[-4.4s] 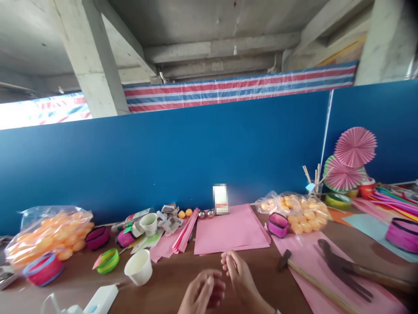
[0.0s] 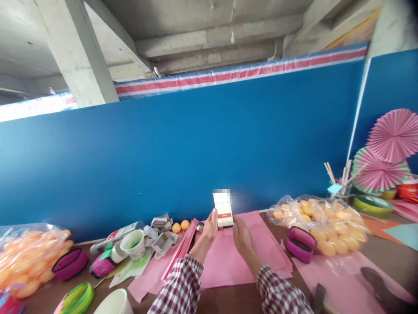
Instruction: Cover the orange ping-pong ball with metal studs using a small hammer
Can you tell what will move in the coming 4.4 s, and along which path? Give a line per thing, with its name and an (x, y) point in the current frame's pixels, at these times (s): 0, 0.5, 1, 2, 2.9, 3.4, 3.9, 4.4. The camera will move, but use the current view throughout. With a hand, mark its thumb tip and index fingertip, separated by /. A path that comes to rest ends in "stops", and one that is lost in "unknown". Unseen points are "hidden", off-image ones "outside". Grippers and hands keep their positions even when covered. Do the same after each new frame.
right hand: (236, 224)/(232, 216) (237, 224)/(231, 217) (238, 222)/(233, 216) (245, 274)/(246, 253) (257, 272)/(254, 252) (260, 272)/(257, 256) stops

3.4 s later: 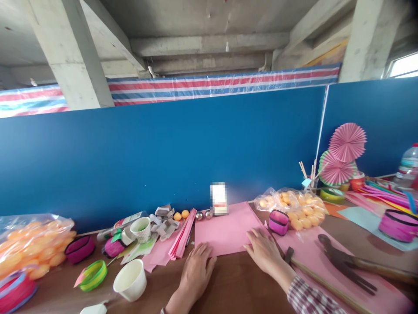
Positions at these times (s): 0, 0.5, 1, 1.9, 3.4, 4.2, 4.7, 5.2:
left hand: (213, 258)/(213, 248) (212, 257)/(211, 244) (212, 259)/(212, 248) (187, 250)/(182, 232) (180, 252)/(181, 245) (192, 250)/(191, 239) (192, 253)/(194, 243) (194, 252)/(196, 246)
right hand: (249, 243)/(246, 233) (249, 244)/(247, 233) (249, 244)/(247, 233) (236, 255)/(231, 246) (236, 257)/(230, 253) (277, 259)/(270, 247) (263, 261)/(256, 248) (274, 219)/(287, 208)

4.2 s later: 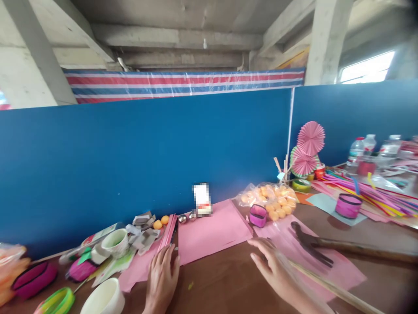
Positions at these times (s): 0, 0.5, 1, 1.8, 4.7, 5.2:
left hand: (175, 258)/(174, 247) (175, 261)/(177, 250) (177, 260)/(179, 252) (178, 261)/(178, 253) outside unknown
right hand: (255, 253)/(249, 243) (243, 257)/(237, 246) (253, 215)/(264, 202) (257, 218)/(261, 204) unknown

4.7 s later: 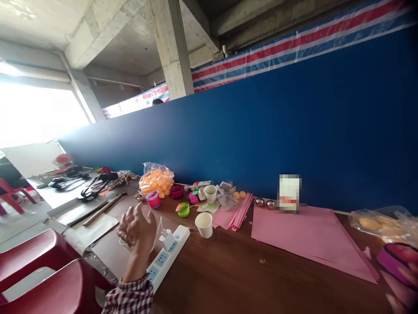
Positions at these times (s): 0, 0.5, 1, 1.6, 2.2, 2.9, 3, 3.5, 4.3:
white paper cup of metal studs: (127, 238) (166, 219) (208, 199) (376, 229) (387, 231) (378, 234) stops

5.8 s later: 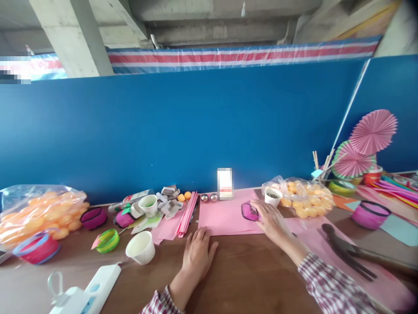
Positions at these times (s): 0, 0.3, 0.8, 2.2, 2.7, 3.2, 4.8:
small magenta fabric basket with black rim: (250, 211) (243, 216) hidden (288, 210) (292, 210) (295, 209) (387, 227)
right hand: (261, 217)/(250, 204) (256, 216)/(239, 209) (249, 214)/(234, 211) (290, 213)/(293, 200) unknown

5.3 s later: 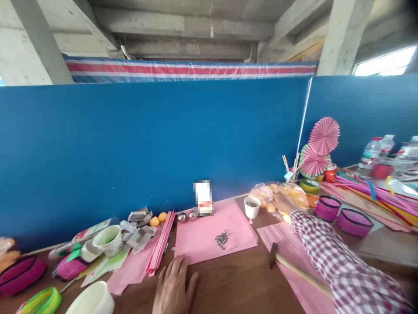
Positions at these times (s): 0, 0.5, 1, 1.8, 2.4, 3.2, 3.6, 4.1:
orange ping-pong ball: hidden hidden (254, 201) (205, 265) (203, 258) (202, 261) (198, 259) (201, 263)
left hand: (190, 274)/(188, 259) (191, 274)/(188, 259) (191, 274)/(188, 259) (209, 266)/(211, 258) (202, 258)/(205, 250) (206, 260)/(206, 253) (198, 257)/(198, 248) (206, 262)/(204, 252)

